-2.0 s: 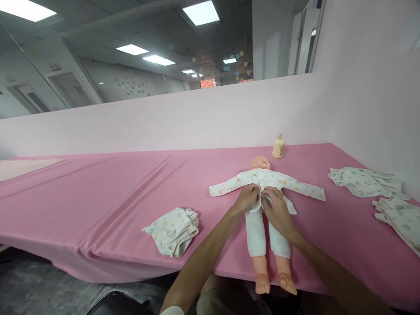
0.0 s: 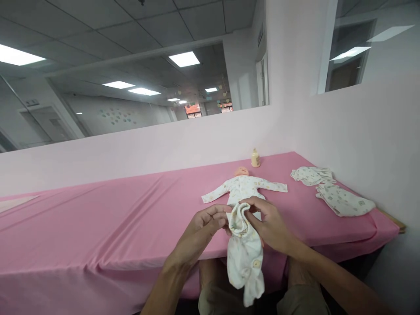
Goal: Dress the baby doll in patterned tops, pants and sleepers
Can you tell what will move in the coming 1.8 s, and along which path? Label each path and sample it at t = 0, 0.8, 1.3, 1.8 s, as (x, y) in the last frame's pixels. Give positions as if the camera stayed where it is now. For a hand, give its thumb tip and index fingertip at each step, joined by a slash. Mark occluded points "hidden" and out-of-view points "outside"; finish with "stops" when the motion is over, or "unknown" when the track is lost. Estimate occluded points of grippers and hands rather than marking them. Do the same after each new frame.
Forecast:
white patterned baby pants: (245, 252) (261, 216) (256, 255) (272, 263)
left hand: (227, 216)/(232, 215) (239, 186)/(237, 192) (257, 204)/(255, 201) (265, 219)/(260, 233)
right hand: (246, 211)/(241, 214) (286, 180)/(276, 180) (259, 214)/(262, 216) (272, 221)/(266, 232)

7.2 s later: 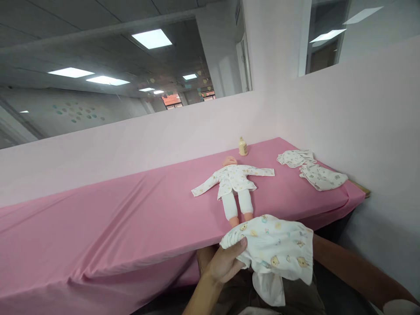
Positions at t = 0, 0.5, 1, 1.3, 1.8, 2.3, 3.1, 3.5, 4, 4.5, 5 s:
white patterned baby pants: (272, 250) (257, 242) (258, 258) (253, 276) (247, 272) (238, 261) (243, 254) (242, 249) (235, 232) (232, 226) (232, 221)
left hand: (246, 239)/(259, 231) (254, 242)/(255, 227) (254, 249)/(256, 255) (223, 248)/(216, 268) (232, 241)/(236, 245) (224, 233)/(231, 231) (220, 215)/(227, 210) (219, 214)/(225, 209) (222, 216)/(228, 208) (222, 218)/(224, 208) (229, 223)/(227, 221)

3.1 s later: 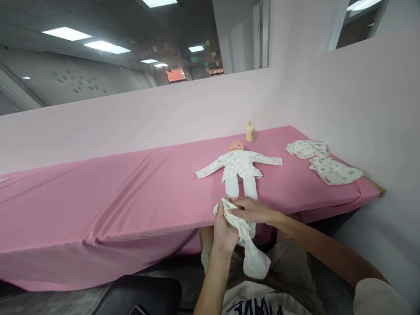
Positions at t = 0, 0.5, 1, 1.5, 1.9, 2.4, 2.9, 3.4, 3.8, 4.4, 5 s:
white patterned baby pants: (246, 238) (246, 234) (239, 217) (237, 211) (236, 206) (234, 204) (234, 205) (233, 201) (239, 213) (247, 213) (243, 190)
left hand: (225, 199)/(232, 195) (224, 198)/(230, 194) (228, 201)/(234, 194) (227, 203)/(229, 193) (234, 207)/(232, 206) (236, 212)/(232, 215) (233, 211)/(231, 212) (230, 214)/(224, 210) (246, 195)/(247, 181) (235, 181)/(234, 180) (226, 165)/(230, 164)
right hand: (228, 212)/(229, 216) (235, 215)/(230, 213) (239, 199)/(241, 200) unknown

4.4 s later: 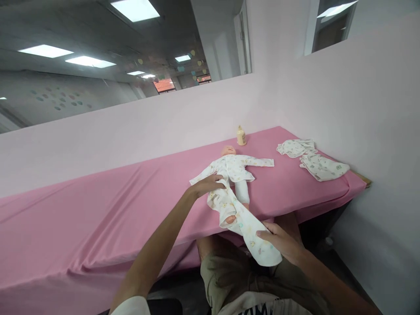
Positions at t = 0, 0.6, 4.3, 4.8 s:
white patterned baby pants: (241, 219) (236, 196) hidden (241, 202)
left hand: (227, 188)/(226, 187) (216, 172)/(221, 171) unknown
right hand: (255, 232)/(253, 232) (275, 187)/(274, 185) unknown

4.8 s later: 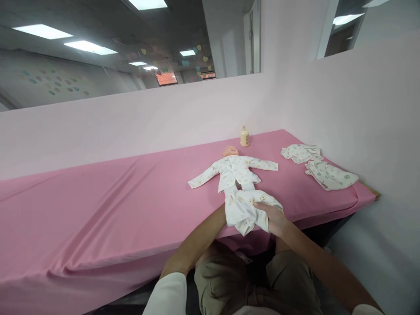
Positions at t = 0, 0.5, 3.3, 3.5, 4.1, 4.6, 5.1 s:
white patterned baby pants: (247, 209) (245, 205) (263, 221) (259, 217) (260, 217) (269, 212) (268, 215)
right hand: (252, 204)/(249, 202) (263, 194)/(261, 192) (267, 204)/(266, 199) (264, 198)/(262, 195) (264, 191)/(259, 192) (267, 186)/(259, 194) (261, 196)/(263, 198)

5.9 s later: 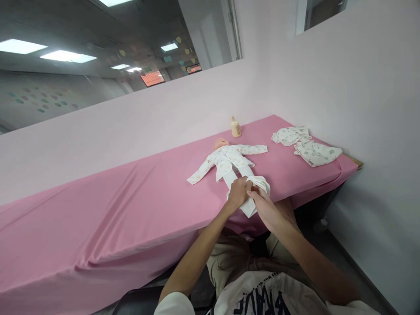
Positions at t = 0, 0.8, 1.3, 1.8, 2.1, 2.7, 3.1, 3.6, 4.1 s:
white patterned baby pants: (255, 192) (256, 194) (252, 189) (249, 193) (248, 194) (245, 188) (242, 186) (242, 187) (243, 191)
left hand: (250, 182)/(247, 189) (251, 192)/(251, 187) (252, 187)/(250, 176) (240, 194)/(238, 184) (231, 195)/(232, 192) (222, 177)/(220, 182) (216, 171)/(215, 174) (213, 165)/(211, 160) (211, 163)/(213, 161)
right hand: (248, 191)/(248, 186) (265, 201)/(260, 198) (260, 191)/(260, 185) unknown

